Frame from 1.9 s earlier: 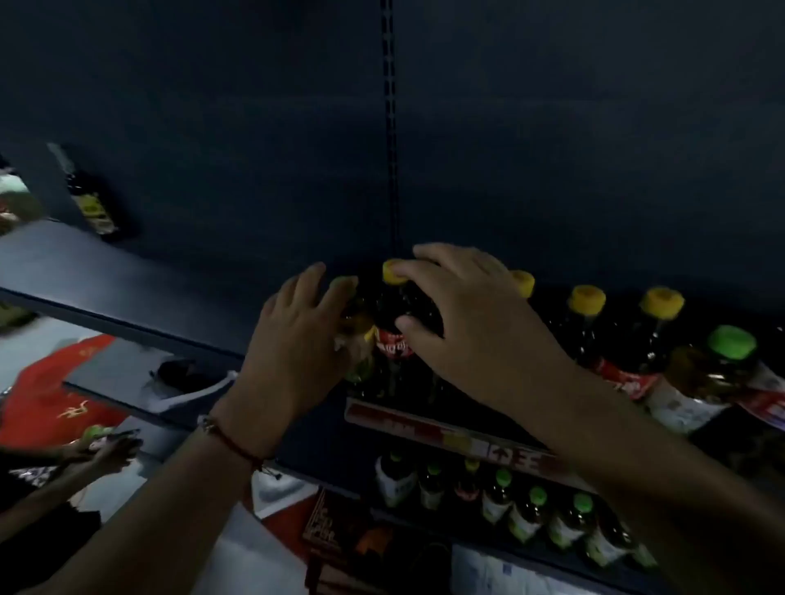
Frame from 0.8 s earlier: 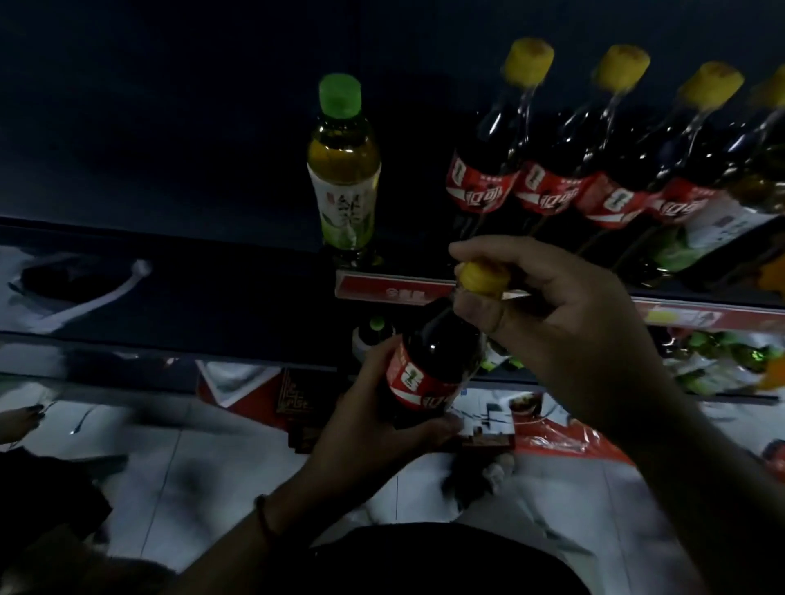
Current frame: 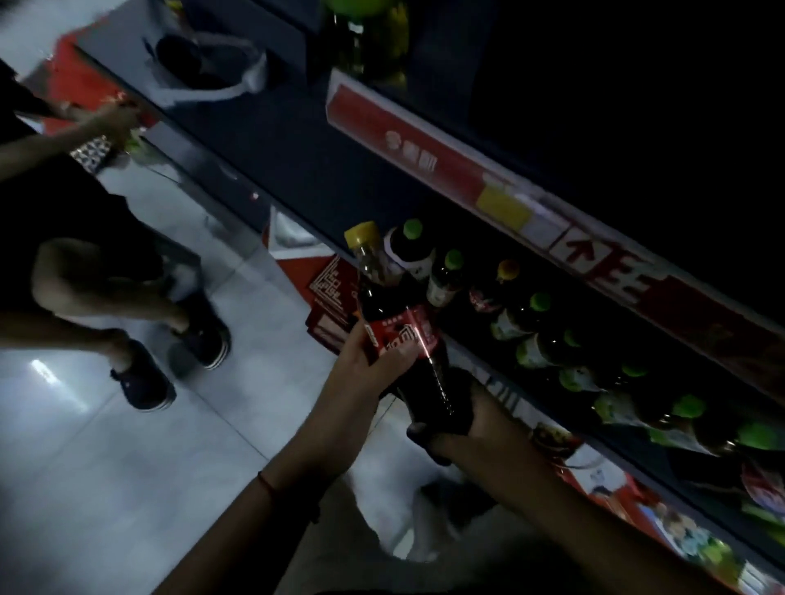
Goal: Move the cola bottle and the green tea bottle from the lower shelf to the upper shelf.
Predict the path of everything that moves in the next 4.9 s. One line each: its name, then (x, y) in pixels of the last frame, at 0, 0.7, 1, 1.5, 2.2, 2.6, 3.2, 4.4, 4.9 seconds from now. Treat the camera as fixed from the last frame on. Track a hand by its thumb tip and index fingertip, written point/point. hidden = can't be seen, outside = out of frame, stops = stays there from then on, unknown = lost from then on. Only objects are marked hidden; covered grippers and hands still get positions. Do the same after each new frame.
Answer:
yellow-capped cola bottle: (407, 337) (401, 348) (430, 358) (490, 398) (461, 398) (426, 337) (446, 275) (453, 252) (453, 252)
green tea bottle: (446, 280) (446, 280) (446, 280) (446, 280) (377, 378) (338, 381) (335, 378) (410, 371) (405, 77)
left hand: (415, 343)/(416, 316) (415, 361)/(398, 324) (410, 353)/(423, 342) (468, 293)/(457, 236) (388, 394)/(348, 373) (336, 393)/(291, 379) (331, 393)/(284, 379) (399, 505)/(334, 458) unknown
right hand: (409, 431)/(422, 386) (406, 384)/(418, 351) (422, 395)/(432, 369) (464, 435)/(477, 386) (441, 421)/(454, 397) (409, 363)/(425, 344) (416, 297)/(443, 284) (399, 485)/(407, 455) (351, 359)/(416, 285)

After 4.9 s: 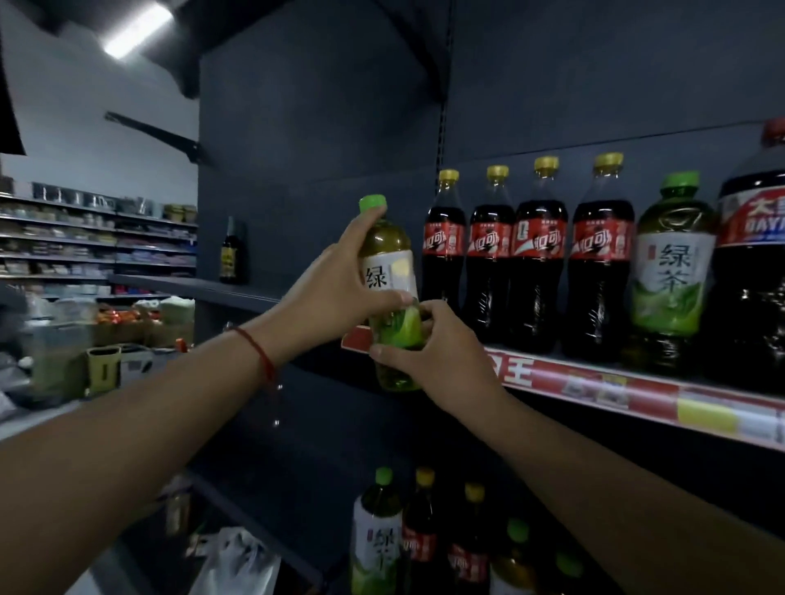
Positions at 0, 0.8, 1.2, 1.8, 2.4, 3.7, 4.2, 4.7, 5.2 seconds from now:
yellow-capped cola bottle: (443, 245) (443, 245) (436, 255) (464, 255) outside outside outside outside outside
green tea bottle: (390, 292) (402, 264) (403, 267) (399, 272) stops
green tea bottle: (513, 564) (513, 564) (513, 564) (513, 564) (513, 564) (513, 564) outside outside outside
left hand: (413, 298)/(386, 203) (407, 268)/(405, 201) (416, 271)/(410, 200) (427, 251)/(436, 240) (446, 570)/(439, 532) outside/(518, 500) outside/(509, 556) outside outside/(313, 589)
right hand: (366, 350)/(401, 316) (419, 203)/(443, 186) (426, 188)/(448, 174) (490, 162)/(495, 160) (480, 468)/(479, 441) outside outside outside outside

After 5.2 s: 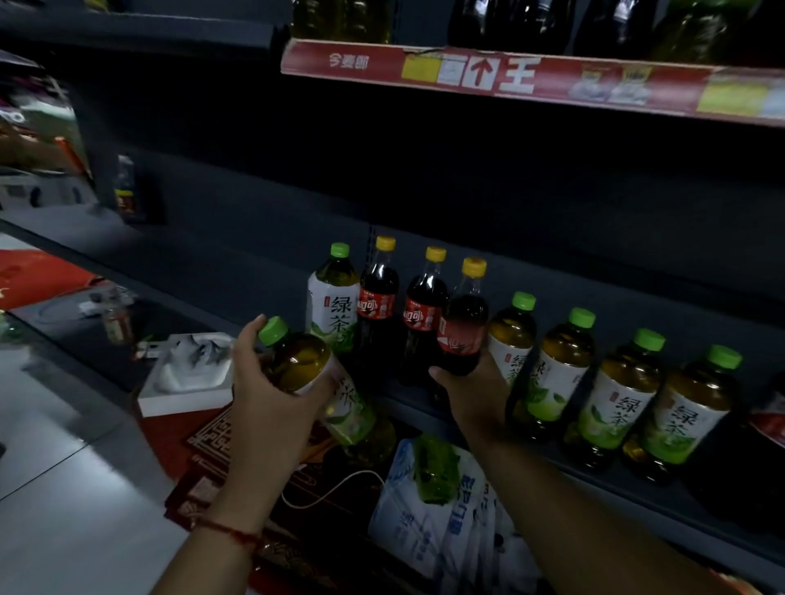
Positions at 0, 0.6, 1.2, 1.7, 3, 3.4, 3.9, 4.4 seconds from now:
yellow-capped cola bottle: (460, 337) (471, 333) (480, 286) stops
yellow-capped cola bottle: (477, 25) (477, 25) (477, 25) (477, 25) (477, 25) outside outside (516, 163)
green tea bottle: (326, 393) (340, 393) (414, 272) outside outside outside outside outside
left hand: (339, 365)/(271, 312) (348, 367)/(284, 306) (421, 220)/(335, 114) outside outside outside outside (650, 35)/(608, 76)
right hand: (429, 367)/(455, 340) (438, 366)/(470, 344) (452, 362)/(455, 271) (448, 11)/outside outside outside outside (644, 136)/(659, 37)

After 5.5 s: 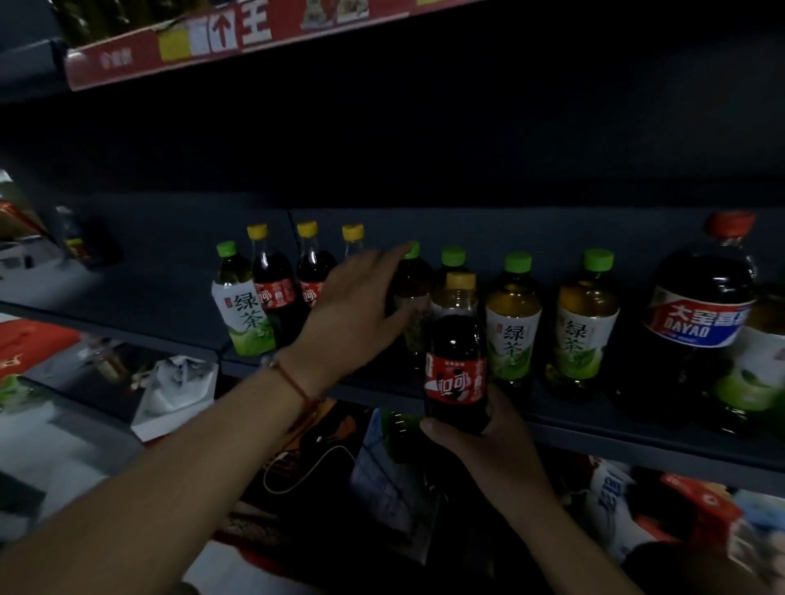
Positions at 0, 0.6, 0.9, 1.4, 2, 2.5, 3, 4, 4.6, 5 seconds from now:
yellow-capped cola bottle: (456, 383) (497, 375) (494, 381) (481, 387) (420, 305) (409, 305) stops
green tea bottle: (412, 307) (412, 307) (410, 324) (332, 385) (250, 399) (242, 397) (256, 396) outside outside outside
left hand: (423, 304)/(408, 243) (421, 321)/(402, 251) (429, 329)/(403, 274) (338, 361)/(278, 301) (255, 375)/(186, 323) (246, 371)/(174, 321) (244, 367)/(173, 313) outside outside outside
right hand: (423, 427)/(447, 382) (461, 413)/(486, 372) (457, 420)/(481, 379) (442, 425)/(468, 391) (379, 343)/(413, 315) (378, 336)/(409, 314) (281, 427)/(316, 367) outside outside outside

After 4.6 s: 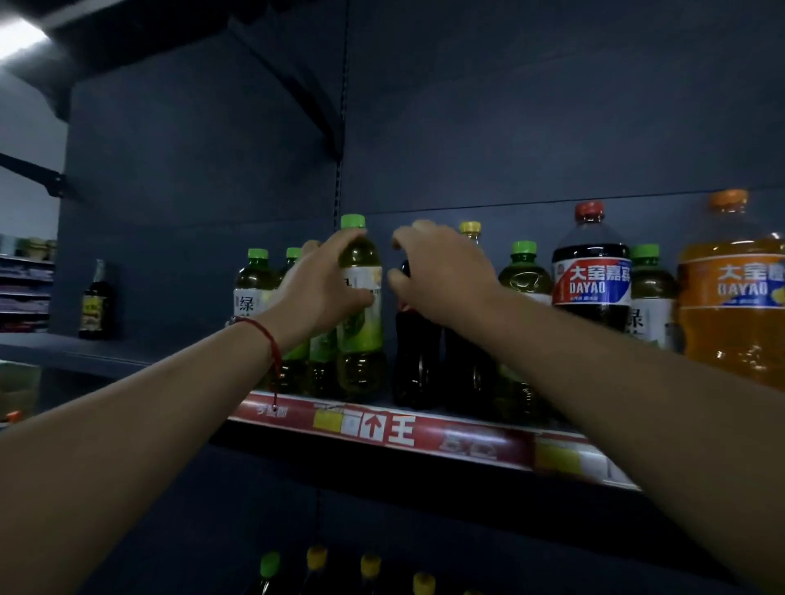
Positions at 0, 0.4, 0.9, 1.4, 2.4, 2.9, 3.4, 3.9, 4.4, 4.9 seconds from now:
yellow-capped cola bottle: (418, 337) (417, 313) (418, 307) (480, 459) outside outside outside outside outside outside
green tea bottle: (359, 307) (374, 323) (372, 332) stops
left hand: (370, 295)/(366, 228) (390, 318)/(385, 249) (383, 316)/(385, 268) (486, 436)/(476, 385) outside outside outside outside outside outside
right hand: (388, 265)/(396, 244) (394, 254)/(418, 232) (398, 227)/(409, 205) (483, 278)/(484, 260) outside outside outside outside outside outside

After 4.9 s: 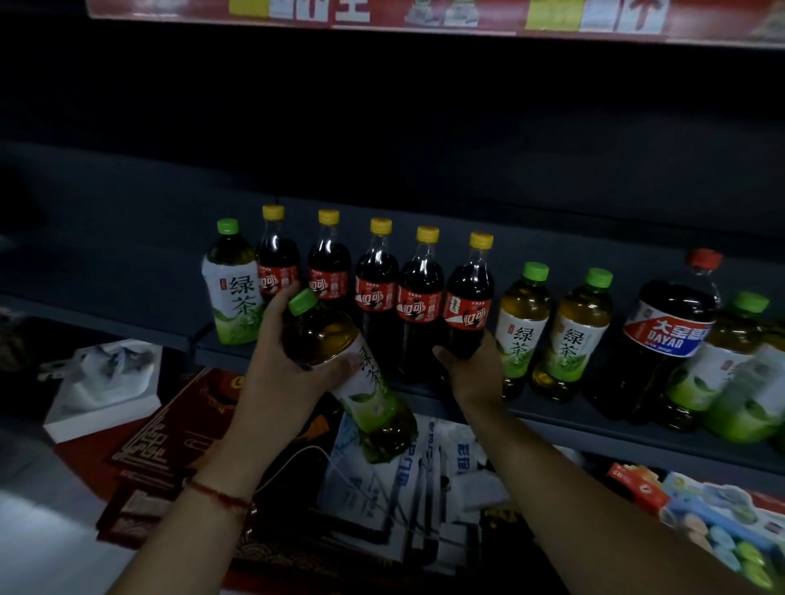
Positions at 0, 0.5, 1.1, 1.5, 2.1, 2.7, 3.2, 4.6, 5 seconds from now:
yellow-capped cola bottle: (467, 312) (464, 293) stops
yellow-capped cola bottle: outside outside outside outside outside outside outside (418, 413) (483, 411)
green tea bottle: (352, 374) (383, 348) outside outside outside outside outside hidden hidden
left hand: (357, 361)/(308, 284) (385, 328)/(331, 244) outside outside outside outside outside (462, 403)/(453, 392) (516, 361)/(494, 312)
right hand: (433, 348)/(459, 330) (431, 380)/(429, 349) (458, 69)/outside outside outside outside outside (459, 503)/(459, 450) (517, 471)/(529, 432)

